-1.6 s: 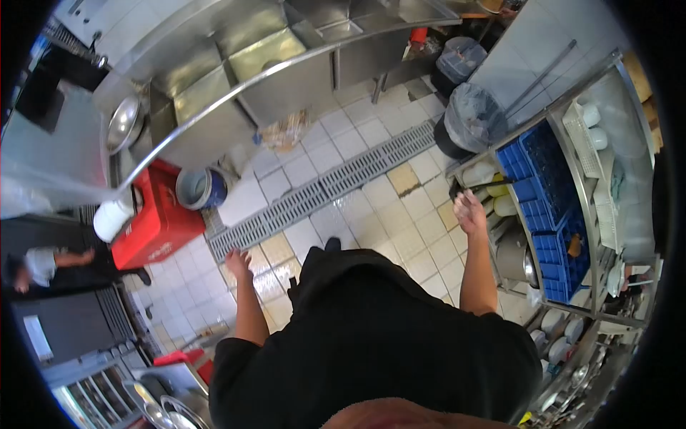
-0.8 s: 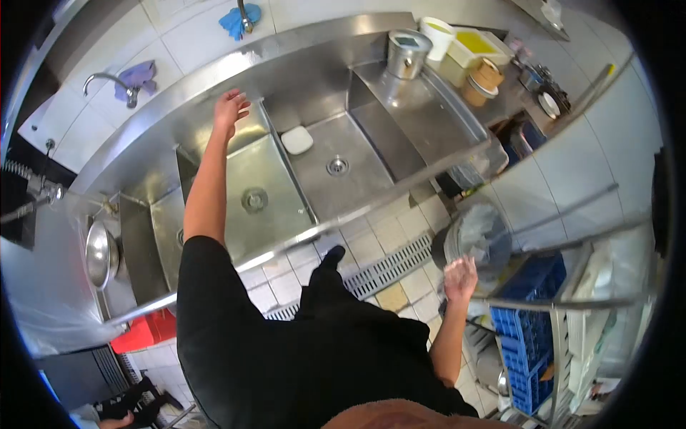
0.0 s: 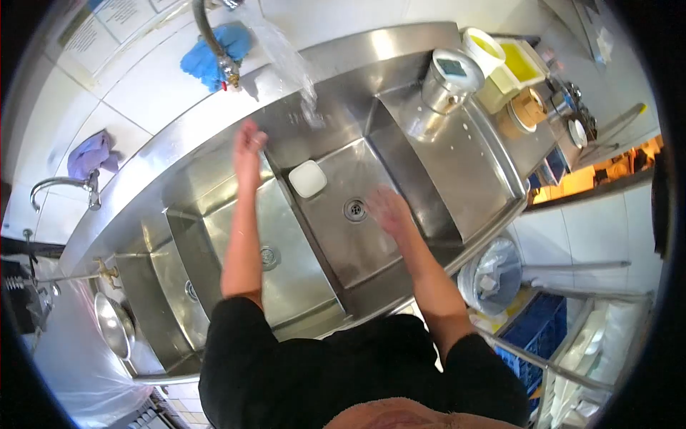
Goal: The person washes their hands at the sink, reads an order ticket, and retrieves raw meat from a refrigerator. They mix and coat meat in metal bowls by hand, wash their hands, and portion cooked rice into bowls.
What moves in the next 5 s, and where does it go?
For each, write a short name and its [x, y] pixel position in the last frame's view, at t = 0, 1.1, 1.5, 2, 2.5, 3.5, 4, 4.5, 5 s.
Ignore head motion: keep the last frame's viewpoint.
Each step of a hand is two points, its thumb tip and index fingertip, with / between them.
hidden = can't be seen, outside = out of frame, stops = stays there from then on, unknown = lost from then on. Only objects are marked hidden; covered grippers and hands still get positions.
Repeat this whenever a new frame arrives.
red faucet handle: [225, 85] [225, 85] [225, 85] [225, 85] [236, 73] hidden hidden hidden hidden
left hand: [265, 136]/[257, 126] [359, 200]/[369, 202] [356, 193]/[364, 193] [325, 172]/[326, 173] [293, 79]/[287, 64] [452, 361]/[443, 361] [472, 421]/[472, 416] outside outside
right hand: [386, 192]/[378, 187] [363, 194]/[358, 194] [359, 189]/[357, 184] [356, 195]/[355, 193] [367, 231]/[370, 228] outside outside outside outside

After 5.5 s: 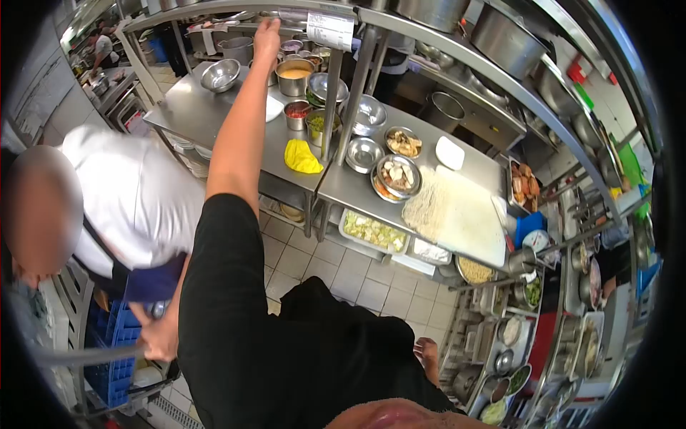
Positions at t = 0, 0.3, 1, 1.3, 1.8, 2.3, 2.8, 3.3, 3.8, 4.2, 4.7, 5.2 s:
white paper order ticket: [292, 18] [292, 24] [287, 31] [293, 31] [298, 31] [312, 28] [308, 26] hidden hidden hidden hidden hidden
left hand: [277, 22]/[272, 21] [277, 16]/[279, 15] [275, 18]/[275, 18] [279, 19]/[279, 18] [282, 22]/[283, 20] [292, 21]/[295, 19] [283, 129]/[283, 129] [342, 256]/[345, 253] [377, 334]/[378, 330] [391, 340]/[390, 338] [469, 408]/[468, 406] outside
right hand: [420, 341]/[418, 339] [433, 330]/[431, 329] [417, 310]/[415, 310] [410, 322]/[406, 321] [407, 320]/[404, 321] [400, 319]/[399, 319] [399, 336]/[398, 335] [392, 378]/[393, 378] outside outside outside outside

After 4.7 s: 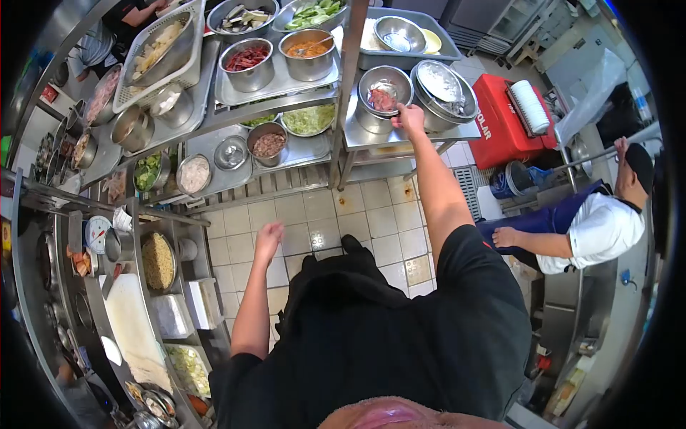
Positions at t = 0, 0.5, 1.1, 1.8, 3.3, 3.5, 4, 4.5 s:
steel bowl with red meat: [385, 90] [379, 137] [362, 156] [374, 135] [377, 134] [375, 138] [257, 208] [89, 243]
handful of sliced red meat: hidden hidden hidden [391, 80] [373, 141] [374, 142] [259, 209] [91, 242]
left hand: [281, 229]/[281, 226] [364, 146]/[361, 149] [350, 170]/[349, 171] [362, 147]/[360, 149] [365, 146]/[362, 148] [362, 151]/[358, 153] [250, 233]/[248, 237] [88, 263]/[89, 263]
right hand: [400, 103]/[401, 109] [406, 145]/[403, 147] [381, 110]/[387, 102] [393, 83]/[393, 80] [379, 135]/[371, 130] [388, 106]/[382, 100] [387, 105]/[387, 102] [393, 95]/[396, 95]

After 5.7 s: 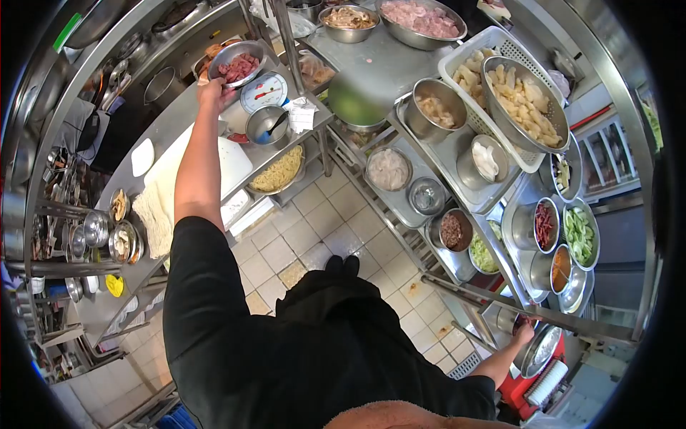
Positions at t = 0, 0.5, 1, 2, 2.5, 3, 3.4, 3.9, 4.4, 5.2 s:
steel bowl with red meat: [237, 64] [256, 135] [228, 195] [189, 175] [189, 175] [189, 175] [189, 175] [189, 175] hidden hidden
shiny steel mixing bowl: [96, 228] [96, 228] [96, 228] [96, 228] [90, 233] [113, 208] [365, 302] [475, 363] [522, 404] [577, 357]
handful of sliced red meat: [239, 68] [257, 139] [230, 198] [190, 178] [190, 178] [190, 178] [190, 178] hidden hidden hidden
left hand: [223, 77]/[223, 79] [237, 153]/[232, 159] [219, 212]/[213, 220] [101, 224]/[99, 224] [96, 233]/[95, 235] [112, 224]/[113, 222] [327, 309]/[329, 308] [470, 357]/[468, 360] [522, 396]/[523, 395] [575, 353]/[574, 352]
right hand: [527, 317]/[527, 318] [533, 318]/[533, 320] [545, 332]/[542, 327] [194, 181]/[193, 174] [250, 224]/[252, 221] [344, 323]/[344, 322] [397, 412]/[398, 409] outside/[436, 427] outside [574, 372]/[572, 370]

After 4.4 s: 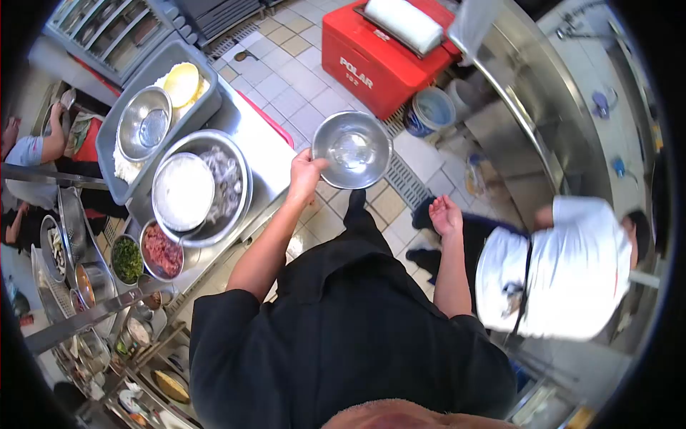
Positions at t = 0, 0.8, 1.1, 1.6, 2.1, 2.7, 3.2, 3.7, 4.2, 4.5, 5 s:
shiny steel mixing bowl: [352, 150] outside outside outside outside [175, 9] [154, 20] [101, 68] [86, 79] [99, 65] [97, 76]
glass refrigerator door: hidden [124, 52] [124, 52] [124, 52] [124, 52] [124, 52] [99, 14] [88, 16] [106, 3] outside outside
left hand: [324, 163]/[326, 157] [305, 6]/[304, 8] outside [200, 26]/[202, 29] [142, 13]/[143, 15] [91, 40]/[90, 44] [67, 40]/[61, 49] [66, 45]/[64, 51] [71, 75]/[69, 79] [94, 73]/[97, 72] [94, 83]/[94, 83]
right hand: [445, 194]/[442, 197] outside outside outside outside [181, 6]/[182, 9] [157, 20]/[159, 23] [107, 62]/[109, 65] [92, 76]/[93, 79] [105, 55]/[109, 58] [99, 44]/[100, 41]

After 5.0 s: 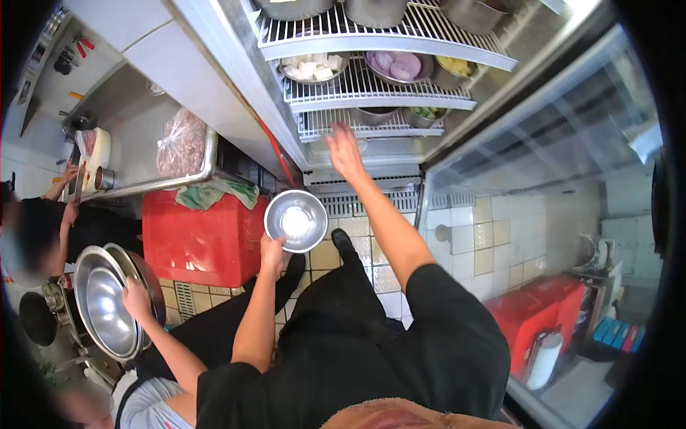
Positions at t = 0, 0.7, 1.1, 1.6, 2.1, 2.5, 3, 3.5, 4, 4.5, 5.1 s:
shiny steel mixing bowl: [296, 221] [314, 183] [319, 154] [321, 130] [320, 138] [322, 142] [321, 145] [321, 136] [325, 144] [317, 159] [323, 152]
handful of raw chicken wings: hidden hidden hidden hidden [316, 128] [317, 137] [317, 144] [319, 134] [320, 149] [311, 162] [318, 157]
handful of raw chicken wings: hidden hidden hidden hidden hidden hidden hidden [344, 96] [322, 136] [313, 150] [320, 145]
left hand: [285, 238]/[281, 223] [301, 196]/[298, 186] [307, 167]/[305, 156] [316, 144]/[317, 139] [314, 153]/[315, 145] [313, 157]/[310, 144] [312, 164]/[309, 152] [316, 153]/[313, 141] [316, 162]/[314, 150] [307, 178]/[297, 160] [314, 171]/[308, 157]
right hand: [332, 136]/[336, 124] [326, 89]/[328, 75] [333, 93]/[335, 79] [334, 92]/[336, 79] [321, 108]/[322, 99] [330, 89]/[331, 77] [337, 93]/[336, 81] [335, 99]/[334, 89] [325, 97]/[325, 88] [325, 94]/[325, 87] [330, 93]/[326, 88]

